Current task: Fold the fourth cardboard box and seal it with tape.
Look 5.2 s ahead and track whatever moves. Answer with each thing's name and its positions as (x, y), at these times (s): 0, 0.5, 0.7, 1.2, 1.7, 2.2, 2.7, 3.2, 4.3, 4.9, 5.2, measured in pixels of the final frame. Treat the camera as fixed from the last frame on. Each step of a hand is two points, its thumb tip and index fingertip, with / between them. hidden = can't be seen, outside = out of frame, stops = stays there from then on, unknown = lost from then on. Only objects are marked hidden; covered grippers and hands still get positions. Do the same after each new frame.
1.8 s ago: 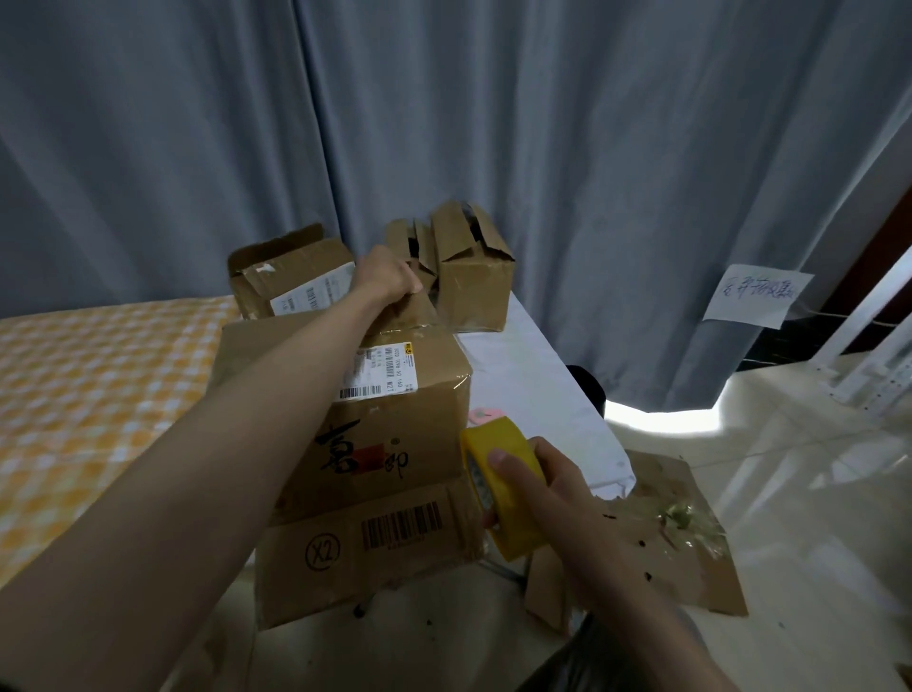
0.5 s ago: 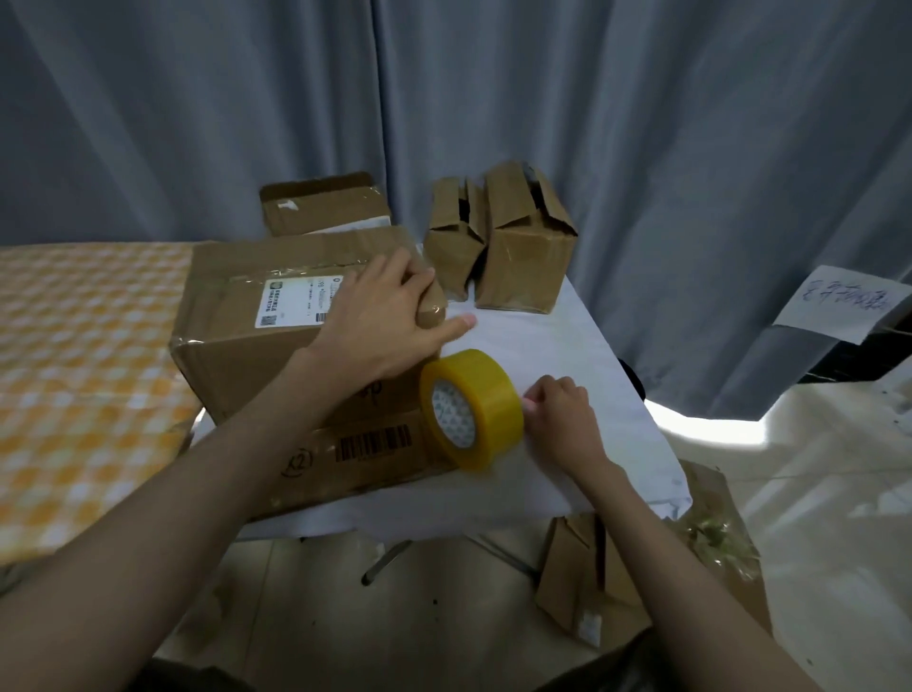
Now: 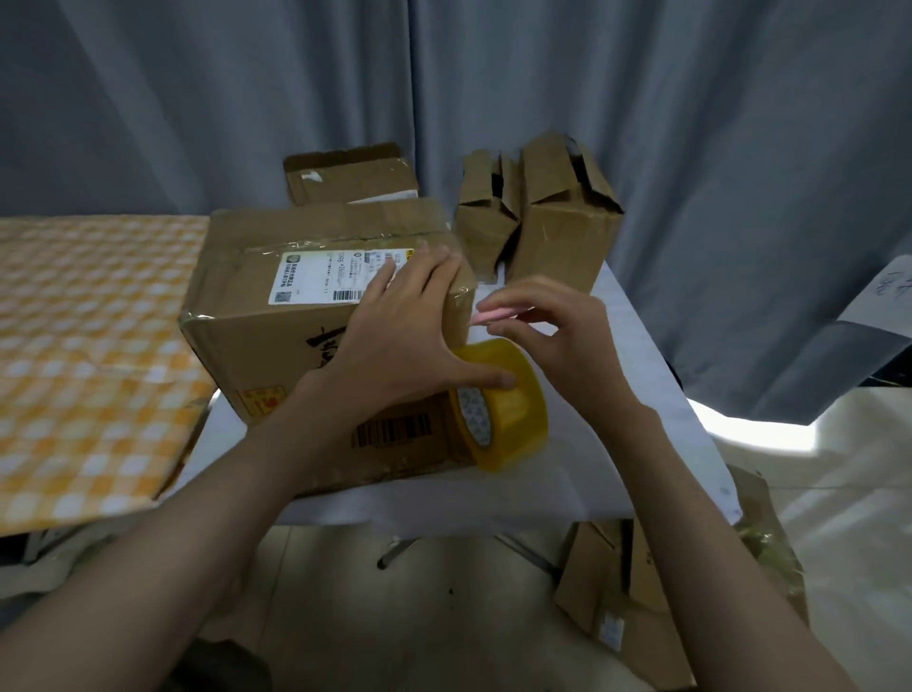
yellow packing tape roll: (497, 405) (498, 403) (498, 401) (498, 401) (497, 401) (499, 401) (499, 405) (511, 418) (521, 417) (521, 408) (536, 415)
small pink cutter: (494, 315) (496, 320) (493, 319) (489, 319) (530, 308) hidden hidden hidden hidden (599, 360) (599, 360)
left hand: (513, 372)/(453, 246) (517, 370)/(454, 246) (515, 369)/(454, 245) (516, 367)/(457, 247) (516, 367)/(456, 245) (518, 367)/(456, 247) (517, 369)/(458, 250) (487, 289)/(461, 259) (526, 343)/(516, 347) (509, 340)/(501, 342) (520, 323)/(508, 333)
right hand: (493, 320)/(484, 305) (496, 321)/(489, 309) (492, 320)/(482, 307) (489, 317)/(479, 308) (526, 311)/(520, 301) (521, 337)/(521, 344) (464, 341)/(462, 340) (501, 346)/(494, 348) (538, 346)/(530, 339) (515, 383)/(538, 326) (525, 368)/(533, 346)

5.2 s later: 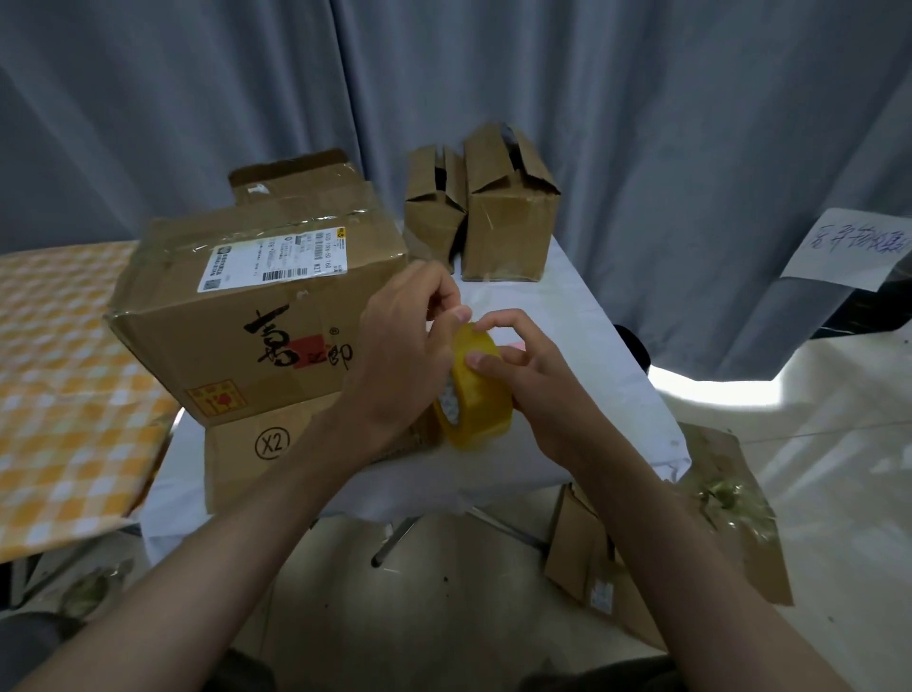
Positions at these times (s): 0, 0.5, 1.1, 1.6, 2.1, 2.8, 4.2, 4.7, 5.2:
large cardboard box with shipping label and red logo: (268, 314) (268, 314) (266, 320) (266, 319) (269, 327) (279, 321) (282, 320) (278, 330) (268, 307)
yellow packing tape roll: (472, 385) (485, 371) (494, 370) (512, 358) stops
left hand: (455, 304)/(444, 314) (457, 322)/(413, 338) (384, 270)/(372, 241) (414, 290)/(374, 269) (414, 289)/(372, 272) (393, 260)/(399, 248) (405, 253)/(413, 274) (372, 204)/(371, 191) (309, 175)/(293, 157)
right hand: (467, 346)/(474, 325) (484, 345)/(489, 324) (467, 400)/(454, 367) (453, 340)/(469, 332) (415, 277)/(422, 279) (409, 259)/(409, 259) (396, 278)/(408, 275) (387, 264)/(394, 264) (390, 206)/(386, 203)

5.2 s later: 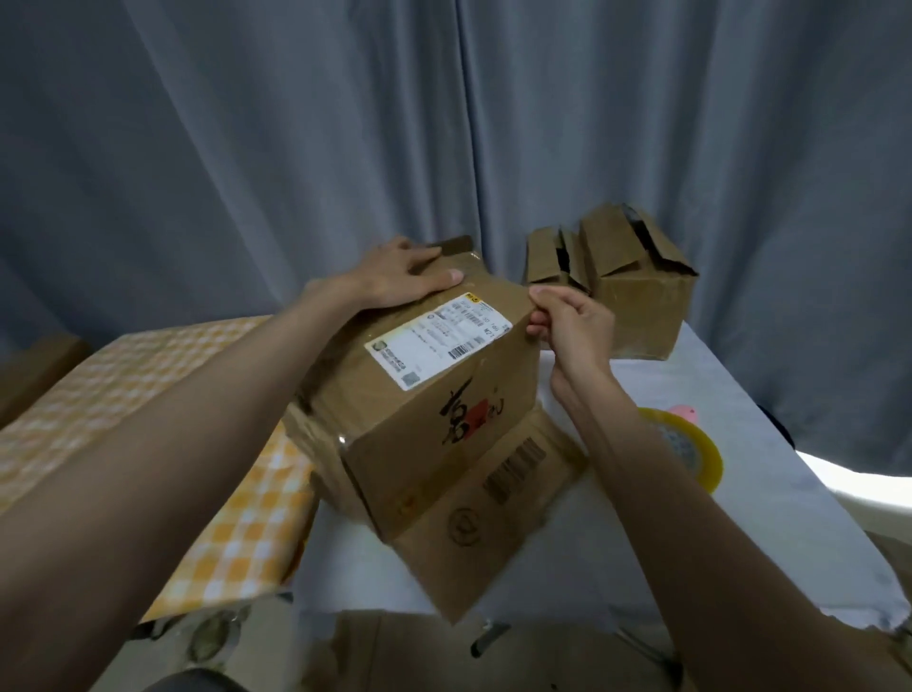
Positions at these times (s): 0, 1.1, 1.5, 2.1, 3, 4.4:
large cardboard box with shipping label and red logo: (420, 392) (409, 411) (402, 403) stops
yellow packing tape roll: (675, 454) (645, 465) (668, 426) (612, 444) (626, 577) (606, 411)
left hand: (461, 272)/(439, 252) (442, 436)/(437, 351) (454, 389)/(457, 341) (565, 379)/(582, 347) (501, 375)/(494, 387) (310, 386)/(297, 411)
right hand: (534, 298)/(530, 294) (653, 497)/(640, 454) (680, 489)/(670, 434) (624, 501)/(625, 443) (649, 498)/(615, 484) (642, 389)/(594, 351)

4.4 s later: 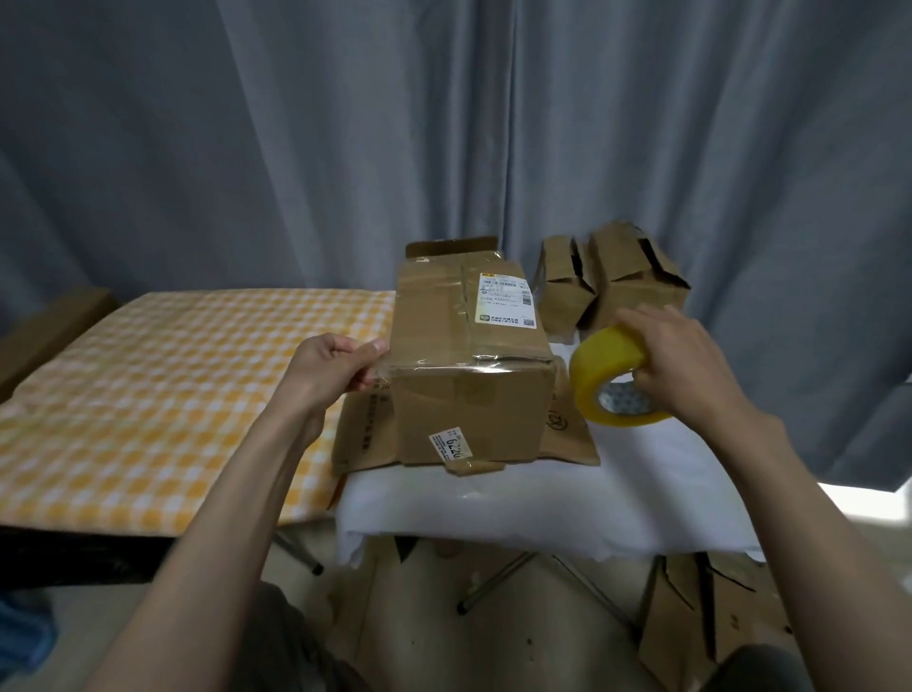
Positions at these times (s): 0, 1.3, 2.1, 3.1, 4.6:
yellow packing tape roll: (623, 377) (612, 412) (598, 429) stops
small pink cutter: hidden hidden hidden (621, 371) (603, 392)
left hand: (384, 340)/(374, 359) (579, 406)/(552, 337) (571, 416)/(546, 345) (586, 421)/(543, 361) (600, 399)/(551, 363)
right hand: (648, 366)/(614, 334) (627, 403)/(599, 364) (600, 414)/(597, 362) (617, 369)/(618, 359) (586, 389)/(587, 381)

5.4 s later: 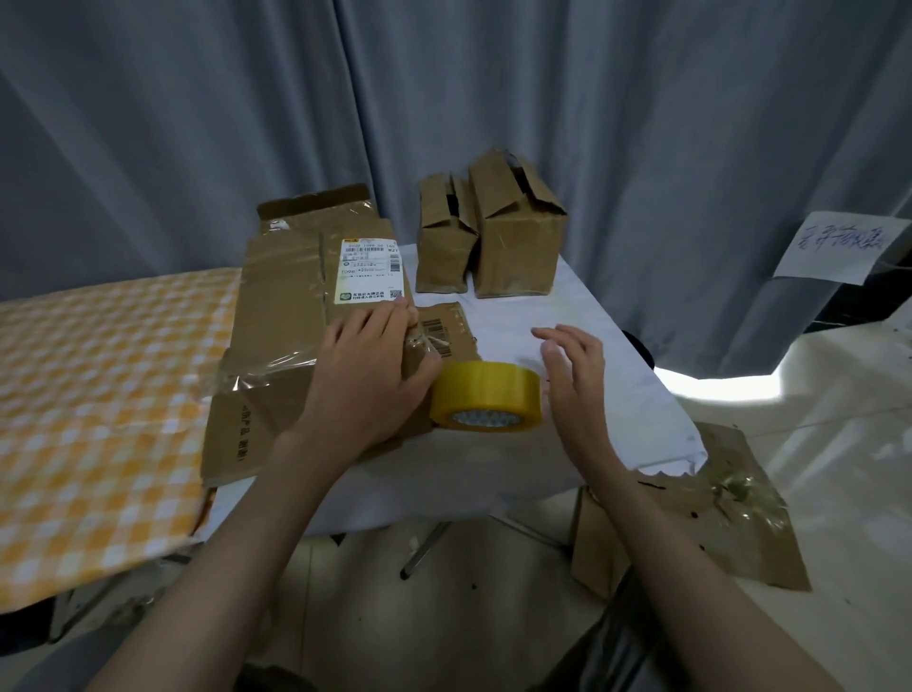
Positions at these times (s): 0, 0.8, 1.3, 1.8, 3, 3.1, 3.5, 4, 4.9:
yellow packing tape roll: (486, 395) (517, 399) (503, 383) (498, 396) (497, 390) (498, 388) (498, 391) (506, 383) (506, 385)
left hand: (433, 348)/(413, 320) (468, 323)/(448, 299) (507, 386)/(488, 333) (494, 389)/(486, 343) (489, 385)/(465, 368) (490, 382)/(468, 364) (491, 380)/(467, 356) (497, 374)/(477, 349) (493, 367)/(481, 350)
right hand: (547, 347)/(535, 336) (527, 406)/(524, 403) (500, 406)/(510, 401) (487, 419)/(503, 398) (489, 432)/(510, 395) (490, 431)/(511, 394) (489, 430)/(511, 394) (496, 422)/(518, 387) (500, 418)/(518, 387)

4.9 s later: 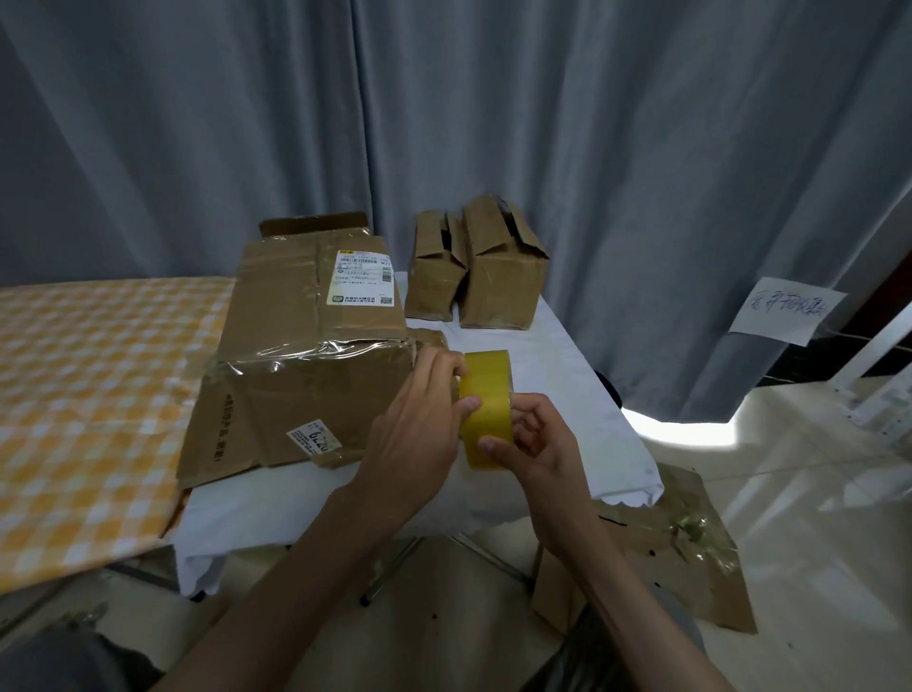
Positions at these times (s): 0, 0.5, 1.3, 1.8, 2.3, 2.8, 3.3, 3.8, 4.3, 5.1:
yellow packing tape roll: (486, 408) (470, 414) (475, 417) (486, 420) (486, 433) (475, 435) (488, 422) (516, 363) (461, 373) (461, 373)
left hand: (477, 390)/(467, 373) (464, 398)/(455, 375) (431, 390)/(433, 396) (457, 415)/(445, 412) (460, 389)/(448, 387) (468, 385)/(472, 353) (469, 390)/(475, 376) (447, 380)/(454, 380) (382, 337)/(384, 324) (389, 372)/(384, 346)
right hand: (479, 437)/(497, 410) (466, 443)/(487, 417) (462, 463)/(491, 420) (471, 455)/(496, 418) (475, 445)/(491, 413) (462, 439)/(485, 410) (480, 432)/(501, 404) (517, 382)/(505, 351) (454, 320)/(445, 313) (401, 374)/(396, 352)

